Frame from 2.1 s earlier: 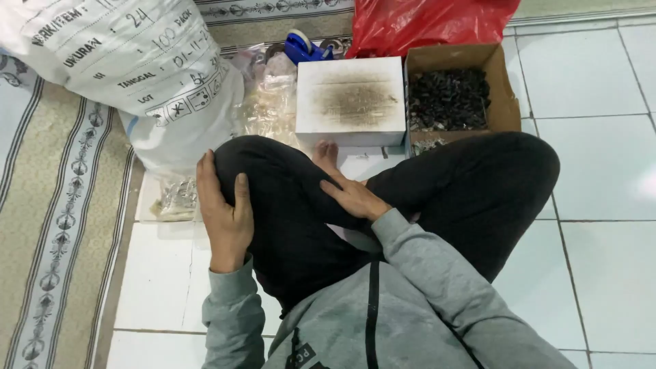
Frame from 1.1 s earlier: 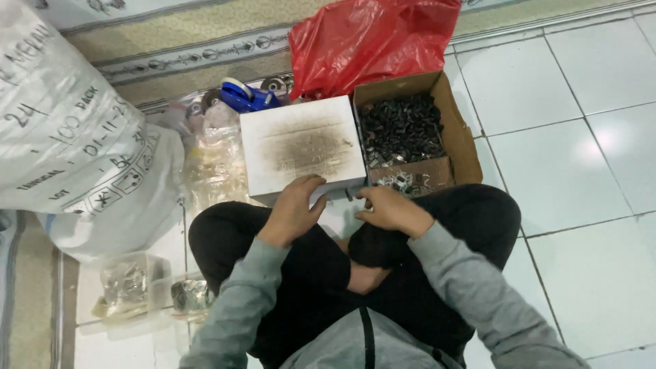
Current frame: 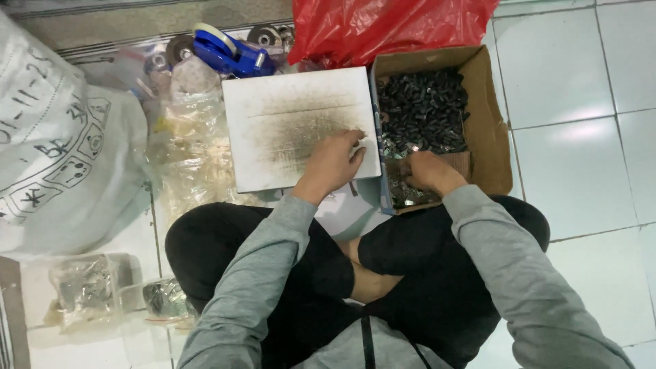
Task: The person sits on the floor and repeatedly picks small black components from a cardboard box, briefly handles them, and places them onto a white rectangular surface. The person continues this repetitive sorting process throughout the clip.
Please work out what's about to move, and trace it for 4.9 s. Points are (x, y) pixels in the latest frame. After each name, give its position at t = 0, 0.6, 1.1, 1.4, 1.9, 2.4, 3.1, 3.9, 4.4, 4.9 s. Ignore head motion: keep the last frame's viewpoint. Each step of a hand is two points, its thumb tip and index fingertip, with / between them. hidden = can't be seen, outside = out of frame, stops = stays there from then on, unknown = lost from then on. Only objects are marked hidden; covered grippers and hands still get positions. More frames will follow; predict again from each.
small black plastic component: hidden hidden hidden (366, 125) (338, 122) (344, 121) (346, 126) (348, 102) (351, 96) (351, 95)
left hand: (362, 150)/(363, 135) (423, 151)/(421, 143) (414, 142)/(416, 142) (372, 131)/(373, 120) (331, 130)/(332, 116) (339, 125)/(341, 114) (342, 130)/(343, 119) (333, 123)/(333, 105) (325, 123)/(329, 112) (329, 125)/(332, 114)
right hand: (408, 180)/(411, 172) (428, 148)/(429, 142) (419, 139)/(423, 144) (414, 123)/(411, 123) (346, 122)/(342, 120) (350, 121)/(347, 124) (350, 127)/(351, 122) (352, 104)/(352, 99) (351, 98)/(348, 90) (353, 100)/(343, 91)

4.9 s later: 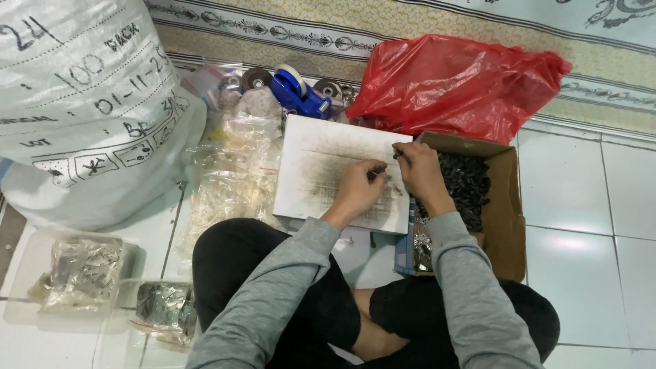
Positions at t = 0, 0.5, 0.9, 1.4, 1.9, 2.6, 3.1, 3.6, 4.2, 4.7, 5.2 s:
small black plastic component: hidden hidden hidden hidden hidden hidden (433, 201) (382, 169) (390, 172) stops
left hand: (383, 173)/(384, 165) (382, 174)/(385, 166) (446, 206)/(449, 200) (433, 238)/(428, 241) (450, 238)/(449, 234) (442, 227)/(438, 235) (430, 208)/(431, 198) (376, 172)/(379, 164) (386, 172)/(387, 164) stops
right hand: (400, 159)/(393, 148) (430, 160)/(428, 146) (472, 222)/(472, 216) (449, 230)/(449, 236) (455, 250)/(455, 246) (455, 231)/(456, 240) (455, 213)/(451, 213) (389, 171)/(386, 168) (396, 172)/(393, 174) stops

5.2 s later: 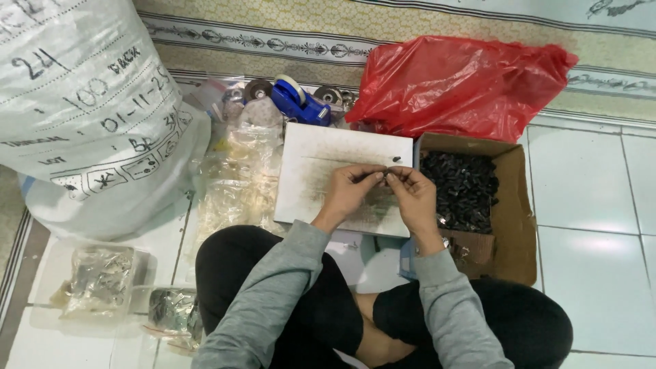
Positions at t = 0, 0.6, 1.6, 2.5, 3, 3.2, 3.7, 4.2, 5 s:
small black plastic component: (385, 174) (388, 156) stops
small black plastic component: hidden hidden hidden hidden hidden hidden (454, 218) (447, 204) (441, 202)
left hand: (383, 175)/(384, 166) (374, 183)/(373, 161) (405, 207)/(411, 198) (451, 248)/(448, 255) (448, 251)/(443, 243) (443, 240)/(442, 236) (457, 217)/(451, 212) (455, 205)/(452, 200) (450, 203)/(448, 199)
right hand: (388, 175)/(389, 171) (390, 157)/(391, 155) (444, 214)/(443, 206) (446, 233)/(445, 241) (447, 241)/(453, 242) (467, 230)/(465, 238) (466, 228)/(464, 234) (427, 238)/(428, 246) (427, 236)/(432, 242)

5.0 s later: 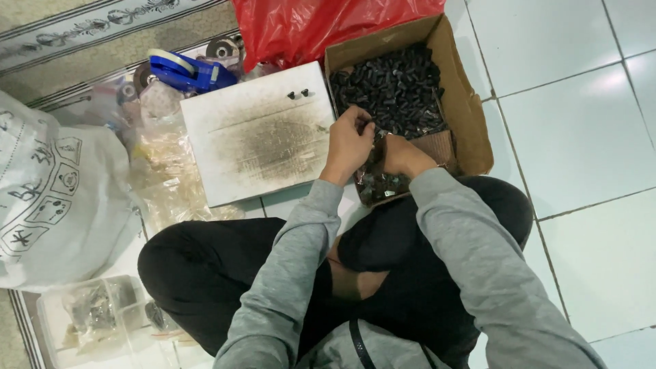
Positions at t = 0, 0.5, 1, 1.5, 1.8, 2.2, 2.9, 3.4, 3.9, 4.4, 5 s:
left hand: (370, 122)/(368, 118) (370, 123)/(369, 118) (373, 127)/(375, 119) (379, 123)/(381, 115) (371, 124)/(375, 117) (368, 135)/(369, 124) (357, 133)/(360, 126) (359, 134)/(364, 128) (359, 134)/(363, 129) (360, 134)/(363, 133) (359, 132)/(362, 119)
right hand: (375, 161)/(382, 166) (359, 180)/(358, 178) (377, 161)/(383, 164) (375, 156)/(380, 164) (390, 154)/(389, 152) (387, 126)/(385, 130) (362, 137)/(361, 130) (362, 139)/(361, 130) (363, 139)/(360, 130) (360, 140)/(357, 131) (369, 129)/(367, 125)

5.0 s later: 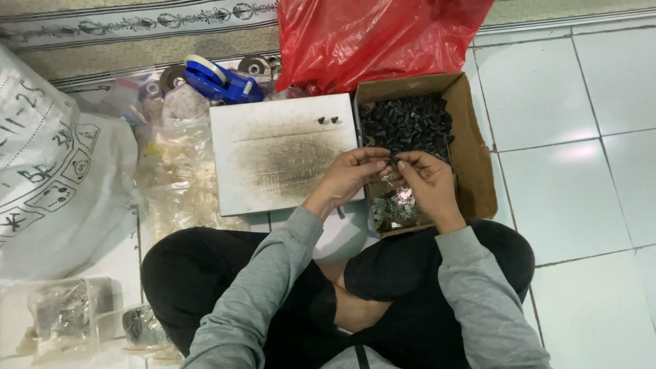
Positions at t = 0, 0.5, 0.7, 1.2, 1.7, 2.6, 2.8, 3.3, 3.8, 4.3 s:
small black plastic component: (392, 159) (388, 162) (385, 162) (361, 165) (273, 180) (271, 179) (275, 177) (278, 172) (291, 131) (304, 124)
left hand: (386, 164)/(388, 153) (385, 162)/(385, 151) (380, 163)/(381, 154) (359, 166)/(358, 157) (266, 181)/(271, 170) (265, 184)/(267, 163) (265, 185)/(266, 167) (270, 177)/(272, 165) (272, 164)/(255, 131) (278, 167)/(278, 147)
right hand: (398, 163)/(395, 159) (394, 164)/(391, 163) (391, 164)/(389, 162) (366, 169)/(362, 167) (285, 177)/(282, 175) (289, 177)/(287, 174) (294, 174)/(295, 172) (293, 169)/(291, 166) (297, 129)/(296, 117) (311, 125)/(309, 119)

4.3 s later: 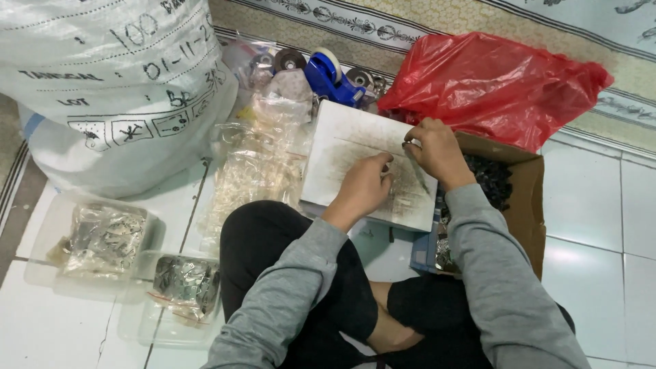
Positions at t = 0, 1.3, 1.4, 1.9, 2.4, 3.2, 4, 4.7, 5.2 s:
small black plastic component: hidden hidden hidden hidden hidden (401, 179) (398, 177) (398, 149) (406, 142)
left hand: (388, 174)/(391, 157) (463, 235)/(463, 236) (460, 234)/(458, 235) (453, 226)/(451, 229) (447, 233)/(442, 235) (398, 180)/(399, 174) (395, 176)/(397, 169) (393, 148)/(394, 142) (386, 151)/(385, 137)
right hand: (409, 148)/(410, 142) (478, 246)/(472, 238) (473, 246)/(466, 237) (469, 230)/(464, 237) (454, 231)/(451, 237) (423, 186)/(418, 186) (406, 177)/(402, 183) (402, 150)/(400, 151) (411, 144)/(411, 138)

